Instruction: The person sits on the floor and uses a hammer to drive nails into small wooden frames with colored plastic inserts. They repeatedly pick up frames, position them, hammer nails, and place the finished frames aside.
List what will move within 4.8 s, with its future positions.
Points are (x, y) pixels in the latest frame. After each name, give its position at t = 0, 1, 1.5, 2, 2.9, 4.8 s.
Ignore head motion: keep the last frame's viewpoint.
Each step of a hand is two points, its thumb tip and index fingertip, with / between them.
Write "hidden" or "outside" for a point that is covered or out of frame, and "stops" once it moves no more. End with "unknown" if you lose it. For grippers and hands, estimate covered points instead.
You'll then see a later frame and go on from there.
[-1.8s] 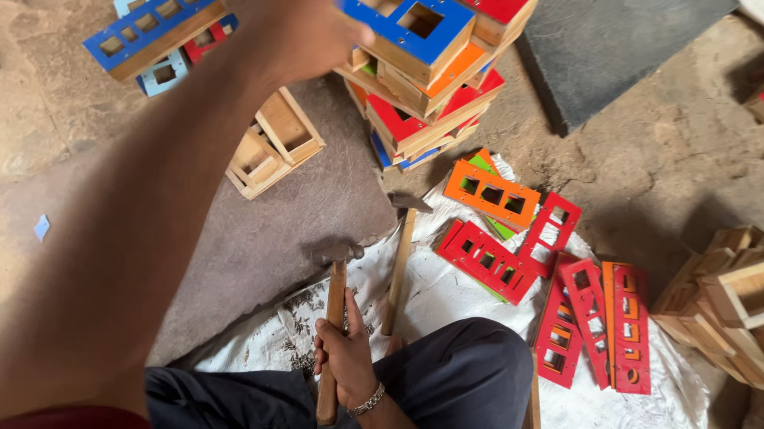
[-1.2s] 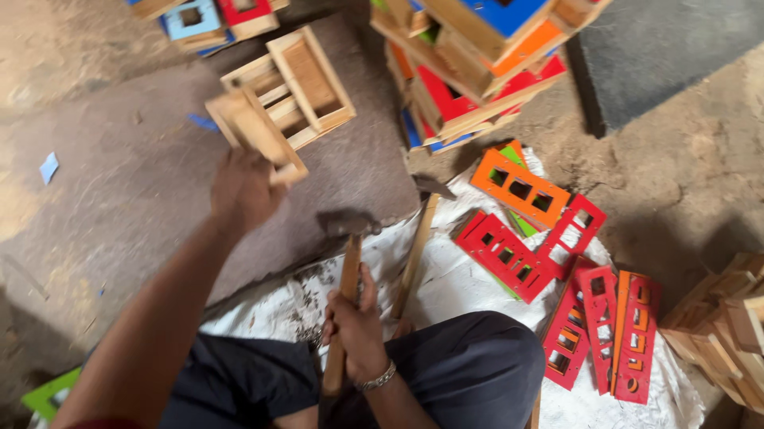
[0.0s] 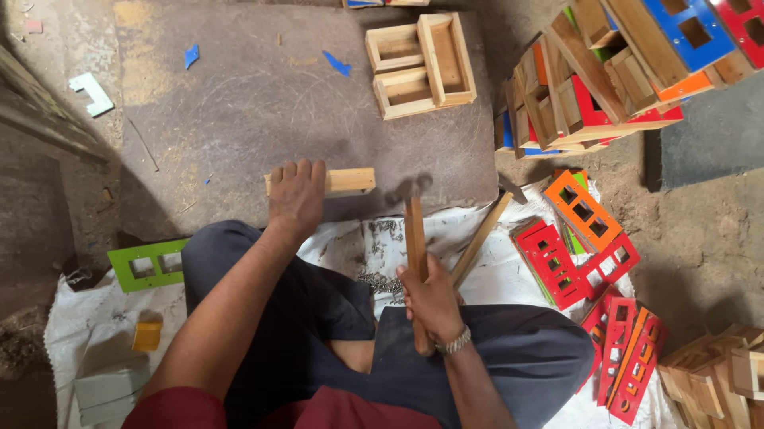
ball-peen hammer: (415, 238) (442, 253) (498, 231) (467, 217) stops
open wooden box frame: (325, 182) (337, 184) (407, 179) (363, 165) stops
left hand: (315, 186)/(318, 169) (295, 198)/(288, 177) (378, 205)/(363, 179) (376, 285)/(370, 254) (390, 286)/(375, 263) (369, 254)/(363, 246)
right hand: (398, 265)/(406, 262) (419, 273)/(418, 269) (483, 249)/(498, 245) (739, 200)/(760, 202) (419, 287)/(435, 247) outside/(748, 424)

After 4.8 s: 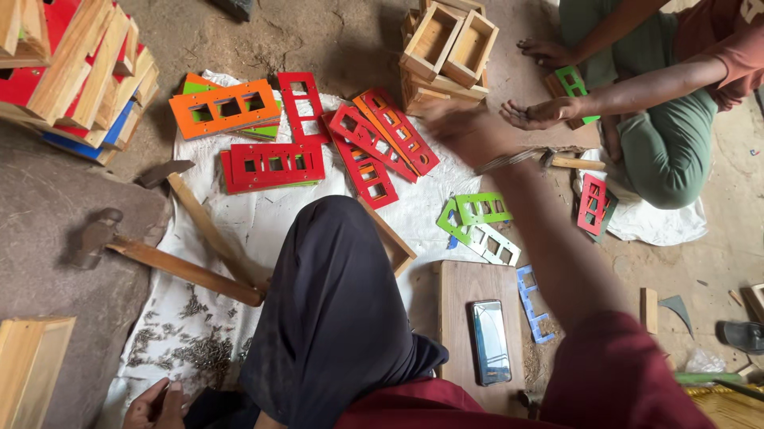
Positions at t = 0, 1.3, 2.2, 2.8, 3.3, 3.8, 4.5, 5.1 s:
ball-peen hammer: (167, 263) (167, 263) (147, 264) (160, 258) stops
open wooden box frame: (30, 372) (30, 372) (30, 372) (28, 381) outside (1, 424) (2, 428) outside
red three-window panel: (277, 163) (277, 163) (277, 163) (277, 163) (256, 157) (230, 169) outside outside
left hand: (177, 378)/(167, 379) (178, 381)/(168, 378) (100, 401)/(83, 395) outside outside outside outside outside
right hand: (439, 124)/(433, 123) (321, 204)/(299, 211) (184, 309)/(176, 263) (207, 242)/(204, 218) (285, 178)/(289, 163) (253, 196)/(260, 176) outside (56, 403)/outside

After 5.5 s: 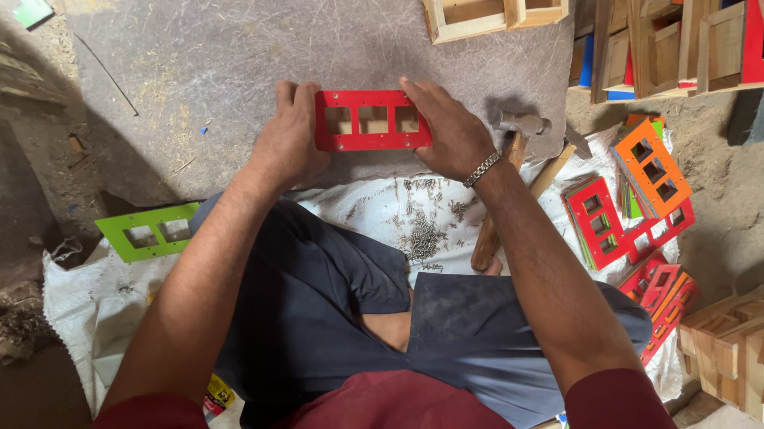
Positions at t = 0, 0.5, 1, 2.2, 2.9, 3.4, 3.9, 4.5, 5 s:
ball-peen hammer: (511, 167) (511, 167) (511, 167) (489, 210) (492, 207) (491, 206) (489, 210) (490, 208) (493, 205)
open wooden box frame: (372, 124) (372, 124) (370, 128) (393, 113) stops
red three-window panel: (372, 120) (372, 120) (370, 124) (394, 108) stops
small nail: hidden hidden hidden hidden hidden hidden (408, 163) (412, 80) (415, 84)
left hand: (316, 151)/(315, 87) (334, 157)/(296, 78) (336, 153)/(320, 137) (424, 245)/(421, 241) (422, 246)/(416, 237) (435, 235)/(432, 230) (413, 171)/(417, 165) (415, 79)/(419, 70) (416, 86)/(421, 81)
right hand: (419, 151)/(405, 77) (410, 159)/(425, 66) (401, 161)/(445, 85) (469, 240)/(487, 222) (471, 239)/(486, 223) (470, 234)/(487, 216) (467, 238)/(482, 224) (462, 235)/(480, 219) (484, 221)/(481, 212)

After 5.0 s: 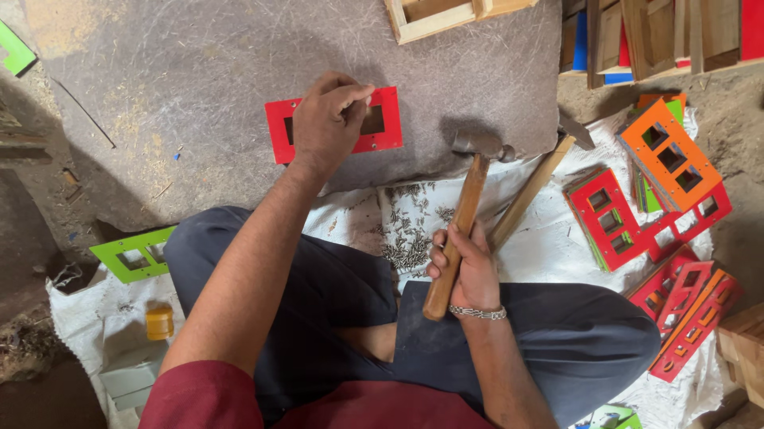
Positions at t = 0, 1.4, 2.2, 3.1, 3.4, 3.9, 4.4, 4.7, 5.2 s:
ball-peen hammer: (466, 209) (402, 142) (584, 153) (413, 172) (451, 212) (448, 214) (446, 215) (446, 220) (450, 214)
open wooden box frame: (358, 126) (358, 126) (358, 126) (358, 126) (330, 137) (338, 139) (335, 131) stops
red three-window panel: (356, 123) (356, 123) (356, 123) (356, 123) (329, 134) (336, 135) (335, 127) stops
left hand: (366, 100)/(370, 95) (358, 103)/(331, 86) (344, 106)/(323, 80) (341, 109)/(324, 81) (323, 152)/(298, 89) (293, 171)/(282, 94) (378, 244)/(387, 220) (390, 258)/(397, 253) (359, 177)/(354, 179)
right hand: (453, 227)/(452, 217) (402, 193)/(417, 149) (451, 196)/(484, 174) (407, 213)/(432, 170) (435, 231)/(466, 196) (436, 230)/(462, 196) (433, 229)/(445, 202) (434, 231)/(444, 205) (438, 227)/(447, 204)

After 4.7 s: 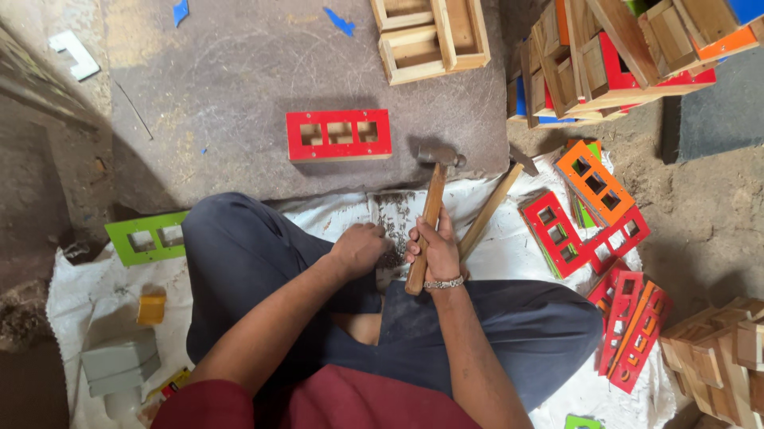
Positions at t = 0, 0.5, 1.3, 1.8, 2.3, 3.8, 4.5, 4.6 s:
ball-peen hammer: (431, 209) (435, 204) (433, 198) (391, 179) (350, 142) (353, 110) (424, 205) (433, 209)
open wooden box frame: (339, 138) (339, 138) (339, 138) (339, 138) (339, 138) (339, 138) (338, 128) (323, 114)
red three-window panel: (339, 133) (339, 133) (339, 133) (339, 133) (339, 133) (339, 133) (337, 124) (321, 111)
small nail: hidden (360, 168) (311, 105) (312, 107) (308, 108) (304, 104) hidden hidden
left hand: (379, 250)/(385, 247) (359, 165)/(355, 167) (306, 107)/(309, 101) (308, 111)/(311, 105) (305, 111)/(282, 81) (291, 112)/(272, 86) (320, 145)/(313, 95) (329, 153)/(298, 108)
right hand: (420, 219)/(429, 201) (424, 215)/(432, 200) (419, 213)/(435, 191) (380, 214)/(404, 172) (348, 179)/(357, 136) (339, 158)/(356, 122) (409, 234)/(434, 199) (415, 237)/(445, 203)

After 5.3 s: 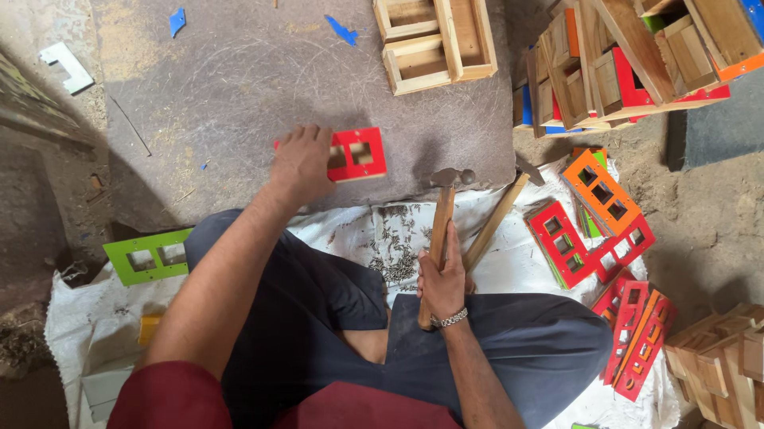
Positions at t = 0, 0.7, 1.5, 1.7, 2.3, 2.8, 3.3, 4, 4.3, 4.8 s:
ball-peen hammer: (439, 232) (440, 233) (413, 196) (431, 233) (429, 242) (427, 243) (430, 240) (427, 226) (411, 186) (392, 154)
open wooden box frame: (337, 161) (349, 145) (352, 146) (351, 140) (340, 151) stops
red three-window panel: (337, 156) (352, 165) (359, 167) (352, 156) (338, 147) stops
left hand: (327, 179)/(328, 135) (351, 185)/(331, 145) (356, 182)/(340, 140) (351, 175)/(339, 127) (385, 216)/(372, 189) (390, 270)/(389, 267) (356, 140)/(360, 136) (362, 128)/(365, 120) (359, 126)/(362, 118) (356, 125)/(339, 95)
right hand: (421, 254)/(452, 222) (421, 256)/(453, 223) (401, 232)/(423, 186) (415, 259)/(442, 217) (417, 259)/(440, 227) (416, 260)/(439, 229) (416, 257)/(441, 226) (409, 256)/(436, 220) (401, 226)/(422, 188) (390, 198)/(402, 156)

